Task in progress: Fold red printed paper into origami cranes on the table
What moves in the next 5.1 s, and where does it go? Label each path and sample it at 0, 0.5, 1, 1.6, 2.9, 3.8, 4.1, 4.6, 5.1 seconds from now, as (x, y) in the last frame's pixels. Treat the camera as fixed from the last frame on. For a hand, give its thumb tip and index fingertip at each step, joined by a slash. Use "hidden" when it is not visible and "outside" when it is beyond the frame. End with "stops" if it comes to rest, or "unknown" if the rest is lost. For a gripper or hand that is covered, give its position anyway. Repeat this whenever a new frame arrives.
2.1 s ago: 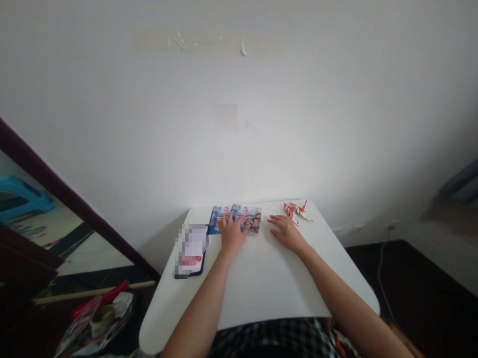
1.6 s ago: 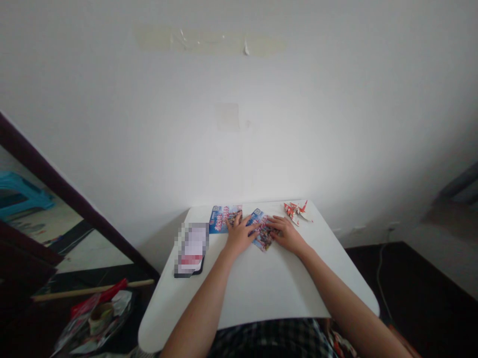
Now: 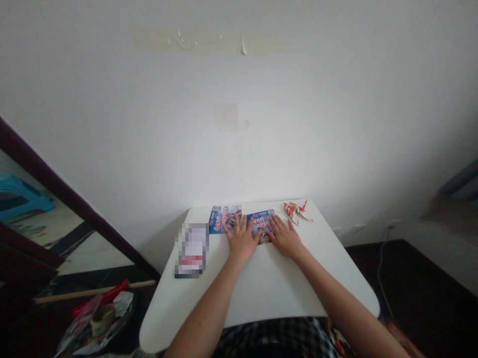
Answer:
left hand: (260, 231)/(254, 219) (258, 231)/(258, 220) (259, 231)/(256, 218) (259, 231)/(255, 219) (257, 238)/(258, 235) (256, 231)/(260, 225) (257, 233)/(260, 230) (256, 231)/(258, 227) (256, 229)/(258, 225)
right hand: (269, 232)/(268, 219) (272, 229)/(266, 221) (269, 231)/(267, 218) (268, 234)/(266, 220) (271, 244)/(268, 233) (275, 226)/(275, 225) (274, 226)/(274, 220) (273, 230)/(271, 226) (273, 229)/(270, 224)

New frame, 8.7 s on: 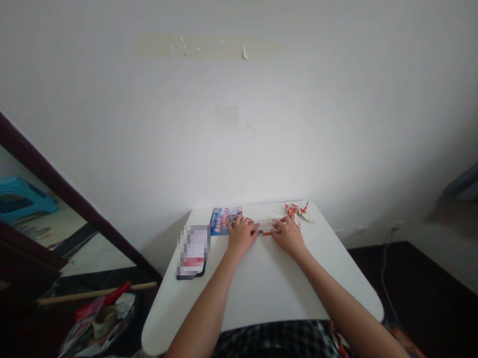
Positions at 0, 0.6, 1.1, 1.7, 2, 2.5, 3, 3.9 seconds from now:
left hand: (257, 231)/(259, 226) (261, 232)/(259, 226) (263, 234)/(259, 226) (259, 233)/(259, 227) (254, 234)/(259, 226) (252, 235)/(259, 225) (253, 235)/(259, 225) (263, 241)/(262, 237)
right hand: (274, 230)/(274, 228) (268, 231)/(274, 226) (267, 232)/(275, 227) (270, 232)/(274, 225) (277, 232)/(274, 225) (284, 230)/(273, 225) (287, 232)/(275, 227) (273, 231)/(271, 227)

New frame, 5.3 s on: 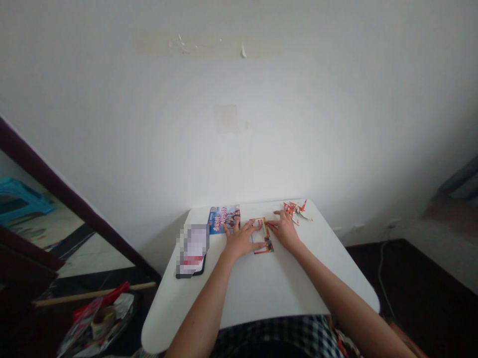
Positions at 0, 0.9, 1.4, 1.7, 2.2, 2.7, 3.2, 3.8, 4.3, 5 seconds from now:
right hand: (269, 224)/(266, 223) (268, 224)/(265, 217) (269, 226)/(265, 221) (269, 230)/(265, 224) (269, 241)/(265, 226) (269, 234)/(266, 228) (272, 245)/(266, 229) (272, 238)/(269, 234) (271, 234)/(268, 234) (272, 233)/(270, 233)

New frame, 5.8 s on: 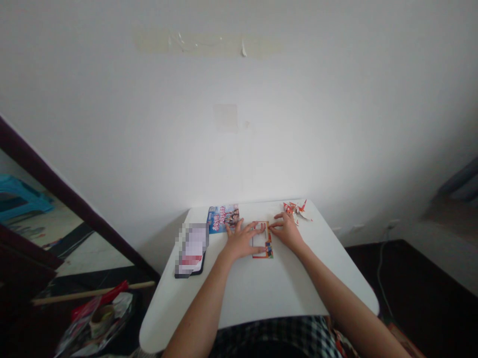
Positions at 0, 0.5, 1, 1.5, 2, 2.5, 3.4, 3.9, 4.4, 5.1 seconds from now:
colorful printed paper sheet: (261, 240) (260, 240) (260, 239) (261, 239) (261, 235) (261, 235) (258, 231) (255, 228) (256, 226) (257, 224)
left hand: (267, 251)/(263, 230) (266, 250)/(263, 231) (267, 249)/(263, 230) (267, 251)/(263, 230) (264, 242)/(261, 226) (264, 242)/(261, 225) (265, 238)/(260, 221) (262, 234)/(257, 221) (260, 232)/(255, 217) (252, 230)/(250, 223)
right hand: (271, 228)/(270, 228) (271, 221)/(268, 221) (270, 222)/(267, 222) (270, 228)/(267, 221) (269, 226)/(266, 225) (270, 234)/(267, 229) (271, 240)/(267, 233) (269, 236)/(264, 232) (270, 237)/(265, 232) (264, 238)/(261, 232)

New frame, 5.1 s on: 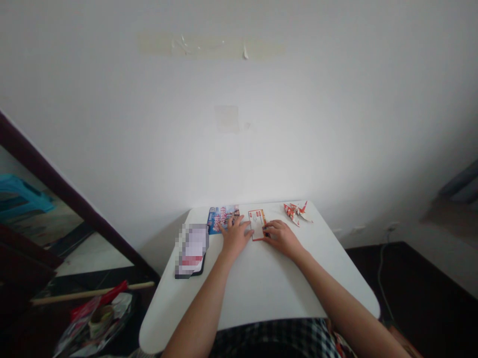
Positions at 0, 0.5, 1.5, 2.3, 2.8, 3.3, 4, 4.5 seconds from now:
left hand: (252, 231)/(251, 224) (248, 228)/(248, 222) (256, 235)/(249, 218) (257, 238)/(256, 227) (258, 247)/(257, 228) (258, 244)/(256, 229) (257, 233)/(254, 231) (251, 229)/(248, 213)
right hand: (264, 239)/(262, 233) (266, 232)/(263, 233) (275, 228)/(269, 223) (270, 234)/(265, 230) (268, 235)/(263, 229) (268, 247)/(264, 230) (275, 230)/(270, 227) (276, 225)/(273, 215)

